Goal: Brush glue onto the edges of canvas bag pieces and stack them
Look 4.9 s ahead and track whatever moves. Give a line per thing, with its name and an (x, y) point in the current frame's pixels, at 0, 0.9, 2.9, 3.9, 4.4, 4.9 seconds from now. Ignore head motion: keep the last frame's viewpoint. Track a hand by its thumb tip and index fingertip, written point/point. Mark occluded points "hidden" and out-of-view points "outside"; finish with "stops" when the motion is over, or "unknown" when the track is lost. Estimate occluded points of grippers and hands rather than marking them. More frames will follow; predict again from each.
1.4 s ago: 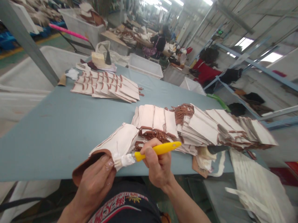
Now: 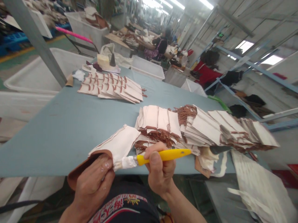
yellow-handled glue brush: (153, 157) (154, 123) (168, 168) (156, 145) (153, 162) (153, 168)
cream canvas bag with brown trim: (107, 154) (129, 153) (115, 151) (111, 150) (117, 148) (116, 145)
left hand: (107, 165)/(112, 171) (111, 170)/(116, 156) (118, 163)/(123, 171) (113, 162)/(119, 170) (114, 161)/(121, 168) (118, 158)/(123, 163)
right hand: (151, 150)/(144, 155) (152, 122)/(145, 120) (151, 165)/(143, 165) (151, 141)/(146, 150) (144, 156)/(139, 165) (145, 160)/(140, 165)

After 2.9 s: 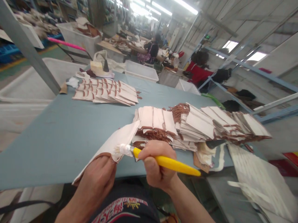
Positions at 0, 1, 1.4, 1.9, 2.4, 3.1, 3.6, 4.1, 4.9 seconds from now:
yellow-handled glue brush: (156, 159) (146, 141) (143, 155) (143, 161) (150, 142) (158, 123) (154, 126) (161, 128) (163, 119)
cream canvas bag with brown trim: (109, 151) (106, 151) (111, 150) (110, 147) (125, 147) (131, 151) (134, 149) (139, 149) (139, 143)
left hand: (112, 162)/(118, 170) (108, 162)/(115, 170) (109, 161)/(117, 167) (113, 158)/(118, 163) (121, 154)/(122, 162) (130, 148)/(125, 145) (136, 144)/(131, 143) (140, 140)/(137, 140) (141, 151)/(144, 143)
right hand: (139, 157)/(133, 159) (141, 137)/(137, 146) (134, 150)/(130, 159) (135, 154)/(131, 160) unknown

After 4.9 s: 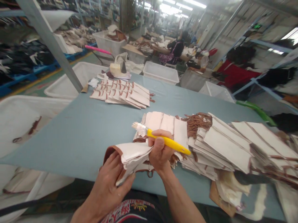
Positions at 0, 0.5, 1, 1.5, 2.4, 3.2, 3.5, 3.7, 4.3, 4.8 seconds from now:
yellow-handled glue brush: (161, 138) (197, 128) (207, 93) (193, 78) (204, 55) (205, 107) (205, 124) (220, 149) outside outside
cream canvas bag with brown trim: (130, 160) (143, 151) (157, 125) (153, 112) (151, 96) (144, 94) stops
left hand: (129, 172)/(135, 163) (126, 162)/(127, 158) (137, 127)/(135, 126) (125, 94)/(129, 98) (141, 82)/(144, 84) unknown
right hand: (160, 137)/(151, 135) (204, 125)/(185, 126) (219, 83)/(195, 92) (198, 65)/(183, 79) (208, 42)/(199, 58) unknown

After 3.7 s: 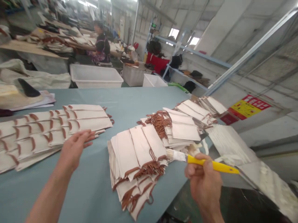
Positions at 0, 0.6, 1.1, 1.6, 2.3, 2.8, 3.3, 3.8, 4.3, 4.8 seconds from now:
yellow-handled glue brush: (203, 163) (247, 183) (248, 179) (244, 180) (186, 220) outside outside outside outside hidden
cream canvas bag with brown trim: (139, 149) (139, 149) (132, 145) (140, 146) outside outside outside outside outside outside
left hand: (93, 130)/(94, 133) (163, 160)/(159, 152) (162, 157)/(160, 152) (166, 149)/(157, 150) unknown
right hand: (209, 157)/(196, 158) (255, 181)/(236, 177) (254, 177)/(237, 175) (243, 179)/(233, 177) outside outside outside outside outside unknown

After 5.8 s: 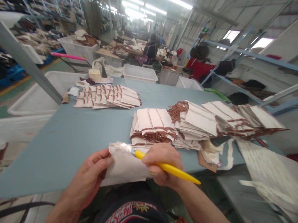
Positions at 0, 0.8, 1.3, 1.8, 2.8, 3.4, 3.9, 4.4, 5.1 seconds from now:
yellow-handled glue brush: (156, 162) (170, 156) (151, 181) (148, 196) (130, 152) (142, 169) (143, 146) (150, 154) (151, 179)
cream canvas bag with brown trim: (128, 165) (143, 165) (112, 151) (121, 153) (118, 170) (116, 169) (128, 176) (133, 173) (110, 151)
left hand: (119, 161)/(123, 153) (132, 163)/(134, 164) (119, 166)/(125, 174) (115, 172)/(121, 180) (110, 166)/(120, 166) (116, 166)/(105, 178) (124, 170)/(115, 180) (132, 171)/(126, 176) (118, 166)/(120, 177)
right hand: (146, 168)/(138, 162) (161, 156)/(155, 156) (138, 181)/(136, 184) (139, 194)/(133, 197) (127, 156)/(122, 153) (132, 171)/(131, 178) (132, 146)/(129, 154) (138, 151)/(134, 158) (141, 174)/(136, 178)

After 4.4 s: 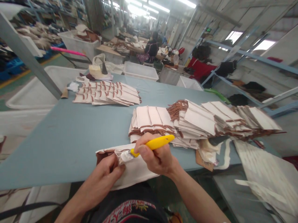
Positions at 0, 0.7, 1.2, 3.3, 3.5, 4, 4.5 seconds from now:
yellow-handled glue brush: (146, 147) (146, 171) (140, 177) hidden (150, 145) (142, 135) (140, 155)
cream canvas bag with brown trim: (129, 167) (107, 145) (110, 148) (118, 149) (113, 151) (128, 165) (123, 175)
left hand: (129, 165)/(123, 170) (115, 160)/(117, 171) (114, 160)/(116, 171) (121, 151)/(118, 152) (118, 155)/(111, 167) (123, 161)/(121, 163) (122, 167)/(122, 168)
right hand: (134, 143)/(130, 151) (137, 167)/(131, 171) (130, 168)/(127, 175) unknown

